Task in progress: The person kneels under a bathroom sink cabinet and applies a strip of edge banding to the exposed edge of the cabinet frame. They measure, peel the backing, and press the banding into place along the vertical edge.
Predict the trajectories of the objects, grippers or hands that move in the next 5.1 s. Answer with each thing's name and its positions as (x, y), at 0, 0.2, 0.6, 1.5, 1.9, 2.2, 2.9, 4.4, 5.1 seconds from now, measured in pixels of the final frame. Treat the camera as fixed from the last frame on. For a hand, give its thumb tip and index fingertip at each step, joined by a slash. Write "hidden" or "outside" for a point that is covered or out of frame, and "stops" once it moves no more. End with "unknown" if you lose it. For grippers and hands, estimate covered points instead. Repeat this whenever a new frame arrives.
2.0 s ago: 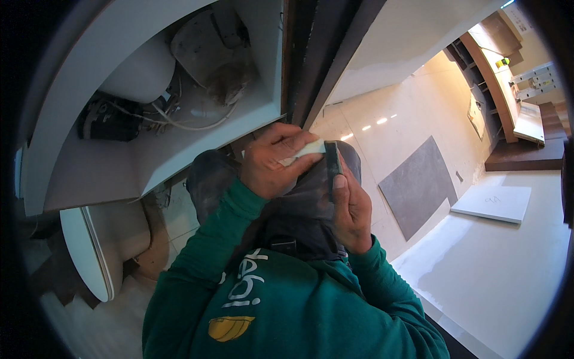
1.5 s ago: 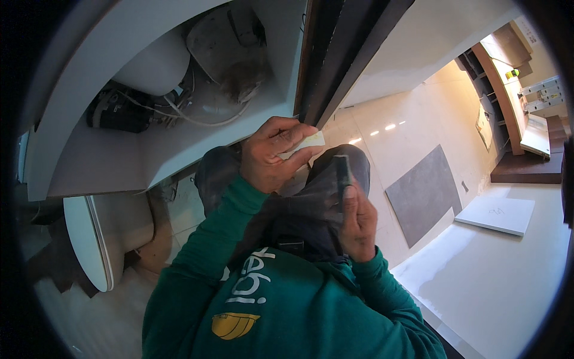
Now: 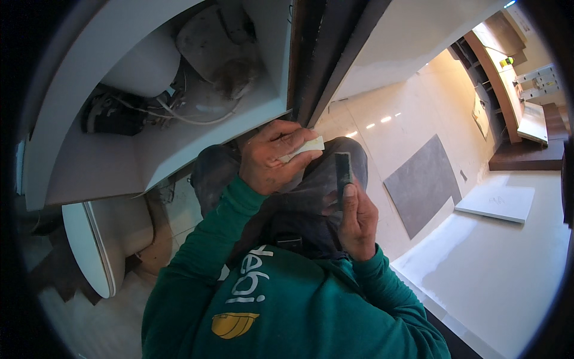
white edge banding strip: (307, 147) (314, 155) (300, 141) (302, 147) (312, 157) (311, 158) (294, 144) (285, 97) (299, 71)
dark sandpaper strip: (343, 177) (338, 168) (330, 180) (340, 176) (330, 155) (338, 170) (360, 140) outside outside
left hand: (313, 157)/(314, 134) (318, 165)/(321, 143) (306, 152)/(306, 129) (309, 156)/(307, 134) (312, 168)/(316, 145) (313, 170)/(316, 146) (303, 150)/(296, 128) (305, 88)/(282, 82) (300, 27)/(282, 17)
right hand: (350, 189)/(343, 166) (349, 179)/(341, 154) (339, 188)/(332, 164) (350, 187)/(343, 162) (340, 168)/(333, 143) (349, 181)/(340, 158) (371, 148)/(364, 133) (292, 154)/(298, 135) (294, 129)/(305, 126)

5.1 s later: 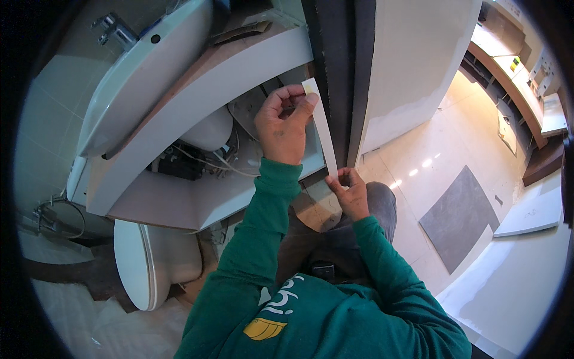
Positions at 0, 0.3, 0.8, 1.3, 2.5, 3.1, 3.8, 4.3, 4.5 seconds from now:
white edge banding strip: (324, 131) (324, 127) (318, 119) (317, 118) (315, 111) (312, 114) (314, 111) stops
left hand: (314, 99)/(302, 92) (311, 93)/(300, 87) (307, 83)/(299, 78) (307, 80)/(295, 77) (304, 78)/(295, 75) (301, 85)/(293, 81) (303, 75)/(293, 74) (301, 69)/(297, 74) (301, 66)/(298, 75)
right hand: (328, 179)/(338, 176) (331, 178)/(342, 173) (323, 165)/(334, 162) (323, 162)/(334, 158) (325, 160)/(335, 154) (322, 164)/(332, 157) (323, 161)/(332, 153) stops

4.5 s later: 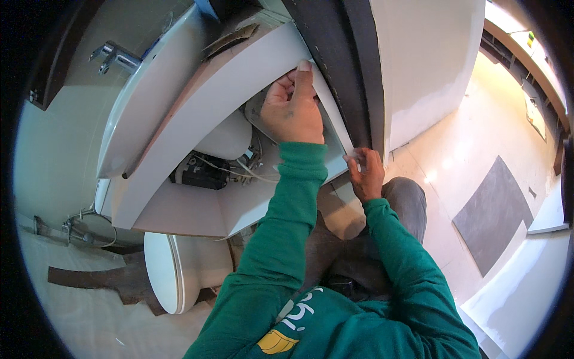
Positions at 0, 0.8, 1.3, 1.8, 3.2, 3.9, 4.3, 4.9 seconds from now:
white edge banding strip: (332, 109) (380, 167) (383, 123) (389, 127) (374, 127) (340, 132) (340, 127) (333, 112)
left hand: (305, 65)/(305, 75) (347, 153)/(332, 129) (304, 68)/(298, 72) (305, 63)/(299, 70) (306, 65)/(303, 71) (319, 104)/(304, 98) (314, 92)/(303, 91) (310, 73)/(303, 76)
right hand: (349, 159)/(358, 152) (352, 172)/(360, 161) (368, 185)/(378, 178) (368, 188)/(379, 180) (366, 189)/(376, 181) (358, 183)/(368, 172) (356, 180)/(364, 167) (350, 164)/(360, 157)

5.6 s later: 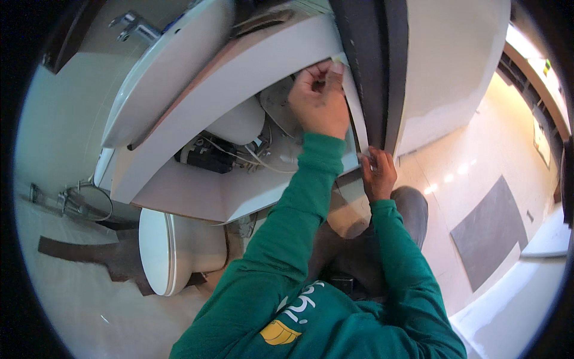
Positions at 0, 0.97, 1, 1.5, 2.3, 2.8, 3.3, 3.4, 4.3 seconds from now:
white edge banding strip: (355, 108) (357, 106) (358, 107) (353, 111) (350, 104) (357, 109) (357, 79) (360, 82) (350, 106)
left hand: (339, 64)/(333, 68) (339, 59)/(334, 67) (338, 59)/(333, 67) (339, 61)/(330, 63) (337, 61)/(328, 63) (346, 60)/(336, 63) (347, 64)/(337, 68) (352, 74)/(342, 76) (333, 50)/(327, 62)

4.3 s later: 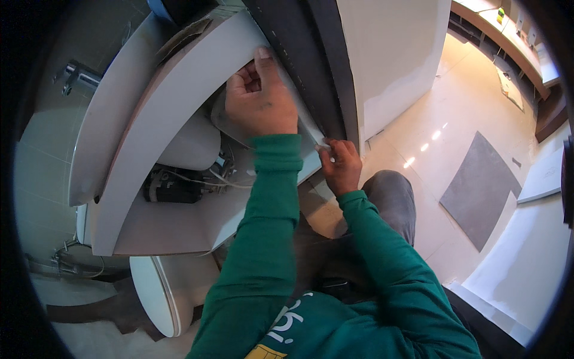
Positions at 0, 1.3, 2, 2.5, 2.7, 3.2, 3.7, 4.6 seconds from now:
white edge banding strip: (299, 104) (298, 100) (301, 107) (297, 109) (295, 111) (290, 116) (297, 116) (304, 116)
left hand: (263, 49)/(262, 64) (311, 127)/(308, 131) (311, 124)/(306, 131) (308, 125)/(302, 131) (307, 125)/(301, 131) (305, 125)/(300, 133) (308, 127)/(300, 130) (315, 131)/(306, 133)
right hand: (324, 150)/(328, 141) (324, 148)/(327, 139) (327, 169)/(340, 157) (337, 171)/(333, 175) (334, 167)/(328, 167) (330, 167)/(325, 165) (331, 171)/(330, 173) (344, 171)/(343, 170)

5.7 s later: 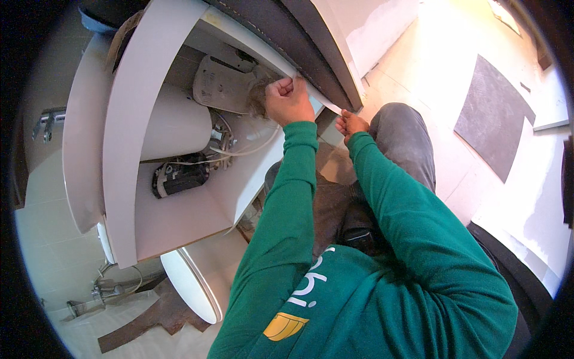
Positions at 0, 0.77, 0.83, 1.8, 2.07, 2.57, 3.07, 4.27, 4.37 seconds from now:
white edge banding strip: (285, 66) (284, 72) (284, 72) (282, 69) (277, 74) (287, 66) (293, 64) (299, 44) (299, 43)
left hand: (299, 77)/(291, 83) (310, 95)/(305, 99) (311, 96)/(305, 99) (322, 103)/(316, 107) (321, 106)/(315, 111) (330, 104)/(317, 107) (329, 110)/(312, 106) (309, 78)/(303, 81) (309, 77)/(302, 80)
right hand: (342, 110)/(342, 112) (339, 113)/(338, 115) (339, 113)/(338, 115) (343, 115)/(338, 114) (335, 119)/(330, 117) (336, 112)/(327, 111) (333, 117)/(332, 121) (331, 115)/(330, 110) (331, 112)/(329, 107)

